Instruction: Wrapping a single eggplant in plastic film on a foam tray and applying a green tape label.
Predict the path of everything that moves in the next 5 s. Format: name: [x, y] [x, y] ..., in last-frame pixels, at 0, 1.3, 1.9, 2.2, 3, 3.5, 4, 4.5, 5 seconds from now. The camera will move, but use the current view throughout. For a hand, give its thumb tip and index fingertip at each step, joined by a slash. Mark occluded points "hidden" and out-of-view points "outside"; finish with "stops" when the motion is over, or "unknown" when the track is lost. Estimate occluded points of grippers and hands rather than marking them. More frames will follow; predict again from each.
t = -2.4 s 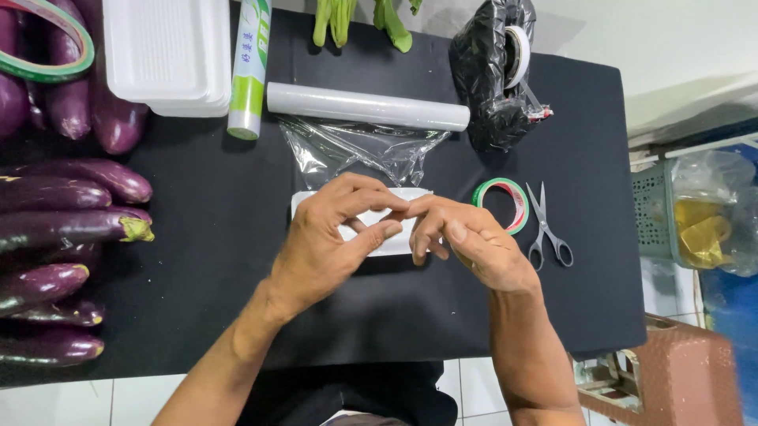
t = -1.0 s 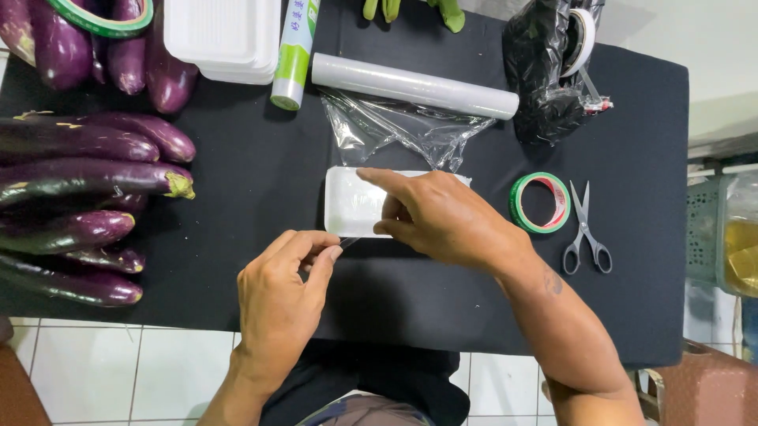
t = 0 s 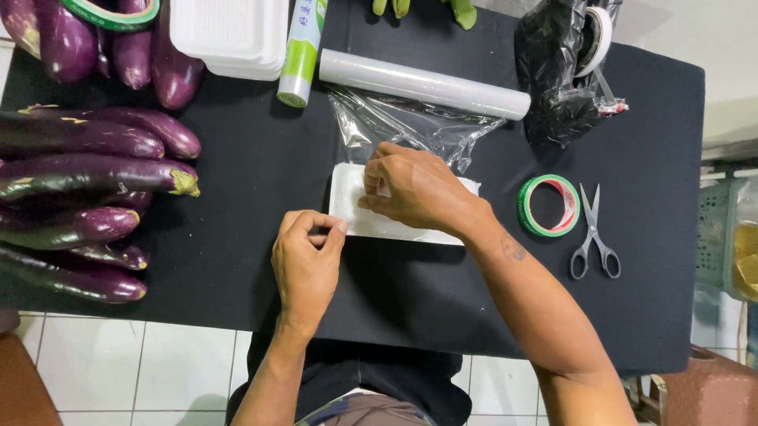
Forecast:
left hand: [342, 225]/[336, 228] [546, 140]/[560, 99] [587, 118]/[617, 105] [588, 116]/[615, 112] [496, 183]/[484, 156] [494, 218]/[508, 194] [463, 233]/[475, 220] [453, 228]/[468, 219] [452, 239]/[468, 225]
right hand: [372, 203]/[377, 199] [624, 85]/[605, 97] [609, 124]/[595, 136] [622, 127]/[612, 134] [507, 203]/[483, 199] [486, 240]/[486, 227] [459, 249]/[461, 254] [452, 249]/[460, 250] [460, 251]/[461, 261]

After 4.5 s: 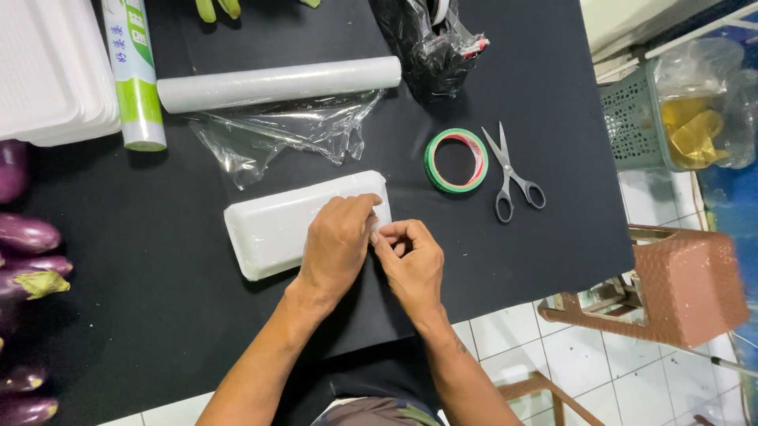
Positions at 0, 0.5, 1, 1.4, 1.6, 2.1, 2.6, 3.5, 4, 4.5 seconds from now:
film-wrapped foam tray with eggplant: [307, 225] [306, 224] [303, 220] [300, 215] [300, 215] [299, 218] [294, 211] stops
left hand: [367, 216]/[376, 203] [372, 226]/[380, 209] [367, 220]/[376, 188] [364, 198]/[368, 173] [364, 196]/[366, 172] [357, 187]/[334, 137] [452, 67]/[462, 9] [439, 65]/[447, 20] [339, 199]/[338, 168] [308, 232]/[309, 209]
right hand: [374, 237]/[382, 235] [382, 235]/[387, 245] [384, 233]/[405, 251] [384, 211]/[396, 212] [382, 207]/[395, 200] [467, 124]/[463, 123] [476, 25]/[478, 41] [509, 92]/[480, 105] [353, 216]/[352, 209] [322, 242]/[323, 233]

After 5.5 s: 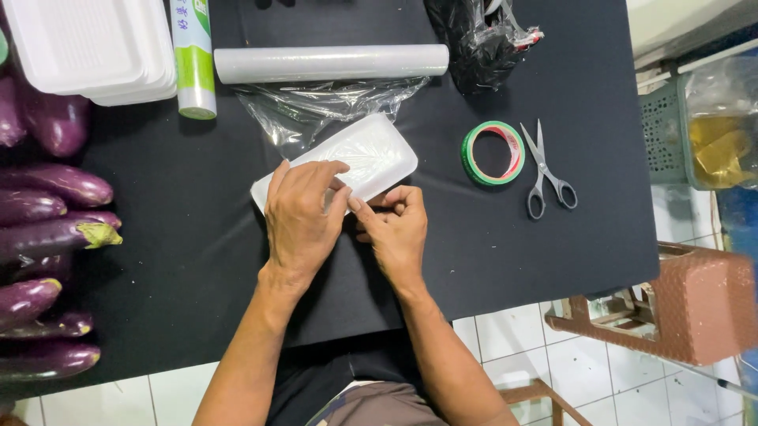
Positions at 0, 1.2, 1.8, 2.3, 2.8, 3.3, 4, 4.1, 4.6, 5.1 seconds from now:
film-wrapped foam tray with eggplant: [335, 172] [353, 215] stops
green printed tape roll: [493, 154] [493, 154] [493, 154] [493, 154] [493, 154] [493, 154] [442, 160] [421, 174] [350, 227] [341, 231]
left hand: [346, 190]/[346, 168] [274, 153]/[322, 167] [257, 179]/[271, 175] [259, 194]/[269, 186] [341, 261]/[279, 195] [337, 256]/[294, 200] [365, 243]/[343, 204] [373, 251]/[348, 205] [372, 242]/[345, 176] [347, 232]/[339, 179]
right hand: [353, 199]/[384, 202] [369, 180]/[362, 171] [384, 167]/[375, 164] [383, 167]/[377, 164] [391, 163]/[382, 157] [378, 235]/[378, 182] [439, 193]/[440, 181] [426, 210]/[425, 197] [373, 265]/[362, 256] [368, 271]/[354, 261]

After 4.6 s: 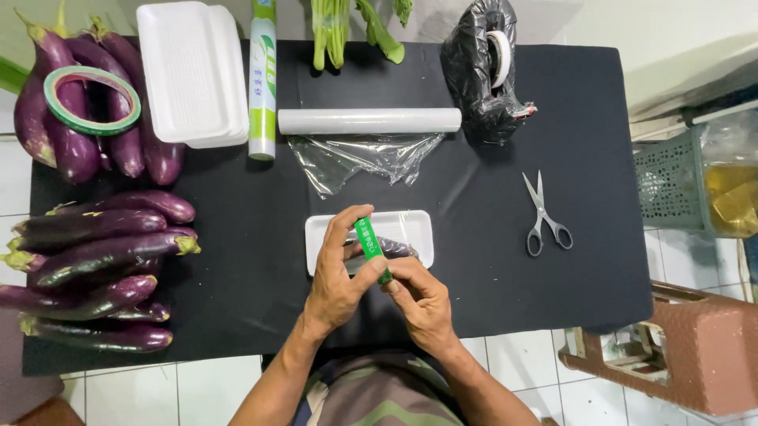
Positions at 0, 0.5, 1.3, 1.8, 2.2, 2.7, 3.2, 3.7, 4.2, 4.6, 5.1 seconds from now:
green printed tape roll: [371, 250] [364, 253] [385, 248] [370, 249] [380, 256] [384, 252] [379, 246] [386, 255] [381, 261] [383, 258] [387, 256]
left hand: [387, 262]/[370, 210] [369, 253]/[365, 213] [390, 295]/[363, 209] [393, 293]/[354, 206] [396, 304]/[366, 216] [395, 300]/[362, 220] [399, 289]/[358, 210] [409, 298]/[369, 215] [410, 303]/[364, 220] [404, 302]/[361, 222] [409, 303]/[364, 215]
right hand: [387, 281]/[379, 273] [382, 284]/[372, 276] [413, 252]/[398, 245] [383, 275]/[375, 259] [397, 254]/[390, 255] [402, 260]/[394, 259] [386, 274]/[383, 270] [396, 264]/[392, 258] [401, 259]/[397, 274] [403, 257]/[398, 269] [394, 283]/[392, 271]

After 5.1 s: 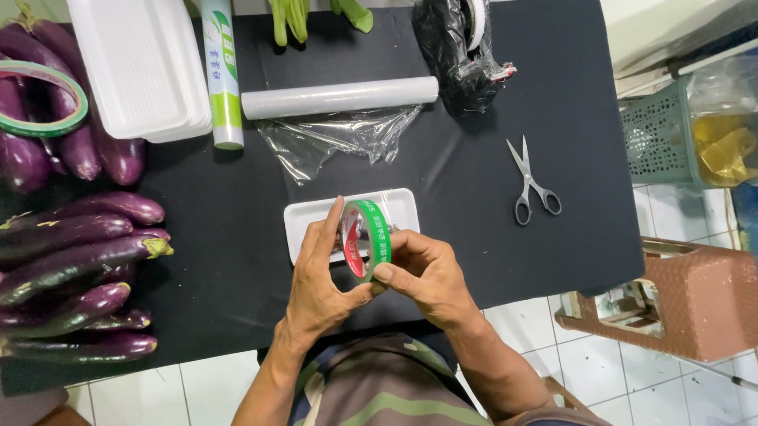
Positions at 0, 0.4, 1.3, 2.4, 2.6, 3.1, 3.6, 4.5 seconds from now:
left hand: [392, 286]/[338, 199] [384, 276]/[340, 199] [385, 282]/[349, 208] [381, 276]/[347, 206] [381, 277]/[345, 204] [379, 274]/[346, 206] [381, 276]/[348, 206] [385, 289]/[361, 212]
right hand: [375, 268]/[372, 255] [376, 266]/[383, 240] [378, 277]/[384, 277] [378, 270]/[383, 270] [379, 273]/[380, 276] [377, 268]/[388, 241] [377, 269]/[388, 242] [398, 252]/[404, 259]

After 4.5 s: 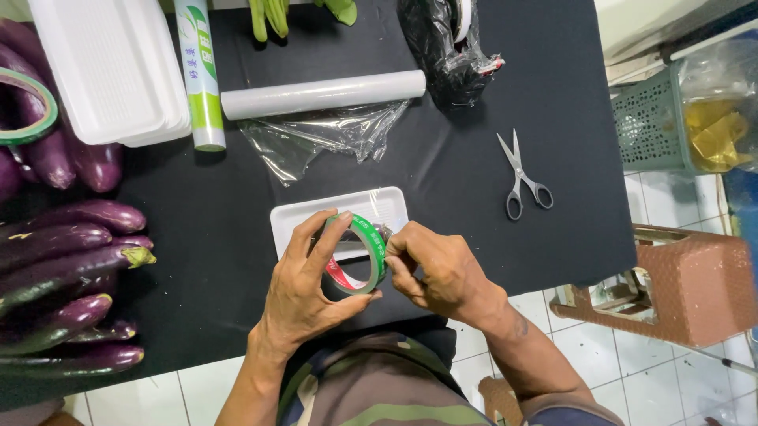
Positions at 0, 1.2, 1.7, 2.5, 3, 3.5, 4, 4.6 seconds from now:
green printed tape roll: [353, 253] [347, 268] [353, 265] [361, 260] [362, 262] [365, 260] [361, 257] [377, 272]
left hand: [376, 291]/[348, 214] [377, 321]/[352, 219] [373, 313]/[352, 209] [377, 311]/[356, 198] [392, 307]/[363, 199] [384, 296]/[370, 202] [380, 278]/[363, 206] [396, 298]/[378, 223]
right hand: [388, 254]/[394, 261] [382, 248]/[386, 256] [396, 234]/[393, 244] [400, 227]/[404, 235] [420, 202]/[420, 206] [424, 189]/[445, 176] [425, 189]/[443, 183] [427, 128]/[447, 129]

